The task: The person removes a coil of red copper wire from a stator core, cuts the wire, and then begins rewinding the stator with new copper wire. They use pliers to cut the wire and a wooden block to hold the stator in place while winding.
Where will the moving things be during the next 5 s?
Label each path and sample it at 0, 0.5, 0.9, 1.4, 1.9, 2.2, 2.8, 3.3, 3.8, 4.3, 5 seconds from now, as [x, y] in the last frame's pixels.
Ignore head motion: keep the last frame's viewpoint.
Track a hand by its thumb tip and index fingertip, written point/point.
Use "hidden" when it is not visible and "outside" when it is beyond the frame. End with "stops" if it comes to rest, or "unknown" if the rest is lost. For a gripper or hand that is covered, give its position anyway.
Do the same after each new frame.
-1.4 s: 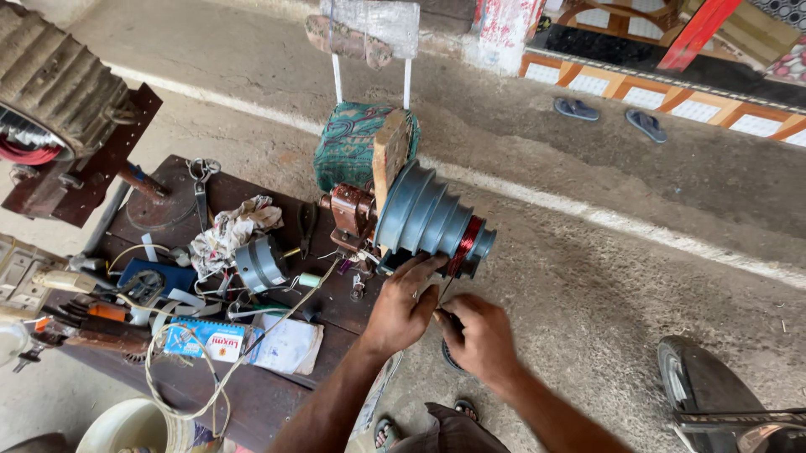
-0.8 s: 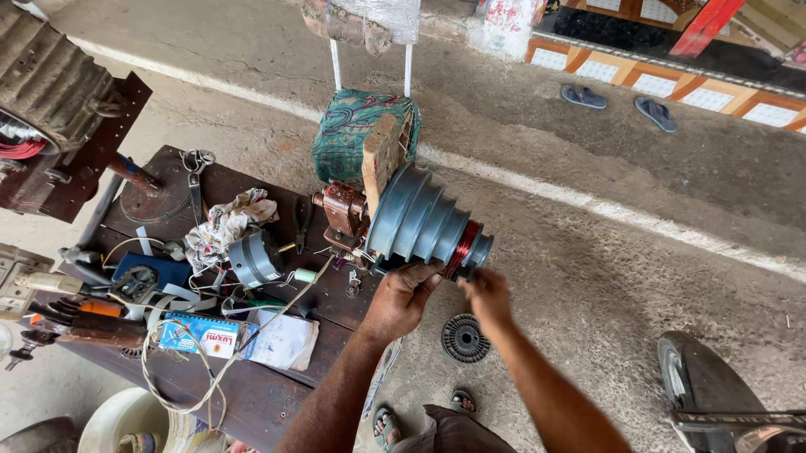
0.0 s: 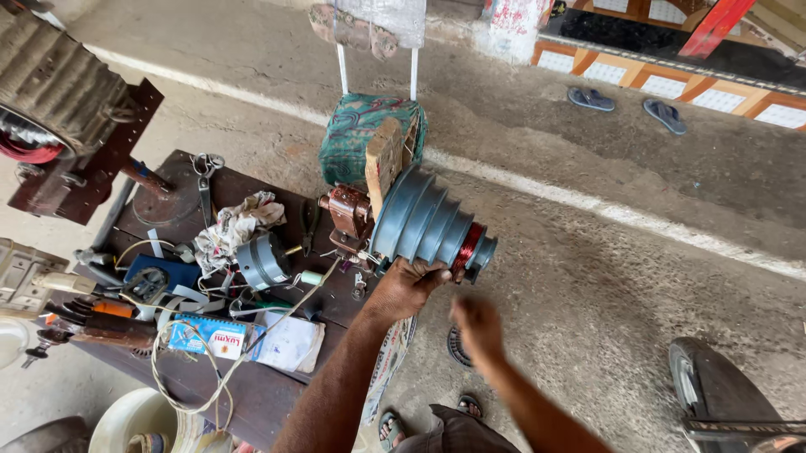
right hand: [452, 295]/[451, 310] [490, 203]/[496, 209] [412, 336]/[426, 345] [478, 241]/[482, 237] [449, 294]/[446, 313] [446, 288]/[456, 298] [421, 323]/[433, 340] [483, 243]/[483, 252] [487, 256]/[480, 260] [435, 313]/[437, 335] [453, 294]/[448, 309]

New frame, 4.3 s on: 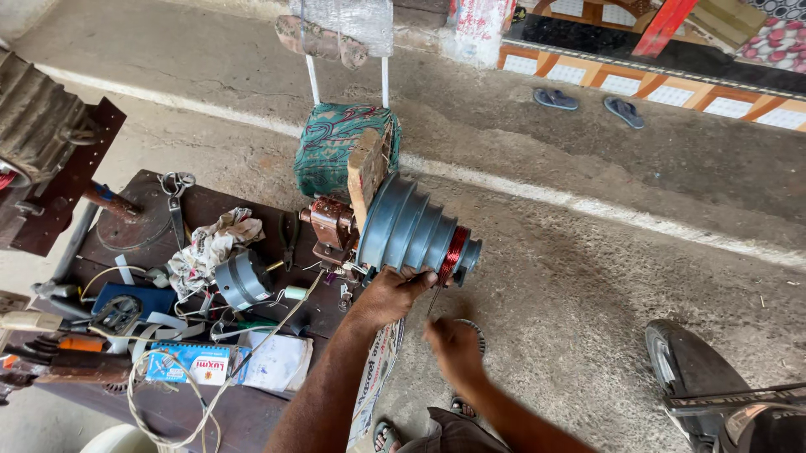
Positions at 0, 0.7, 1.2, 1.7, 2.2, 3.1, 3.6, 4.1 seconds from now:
right hand: [424, 319]/[428, 340] [440, 298]/[437, 314] [471, 221]/[477, 229] [434, 306]/[443, 303] [417, 316]/[424, 336] [453, 208]/[477, 203] [410, 321]/[412, 343] [461, 205]/[464, 211]

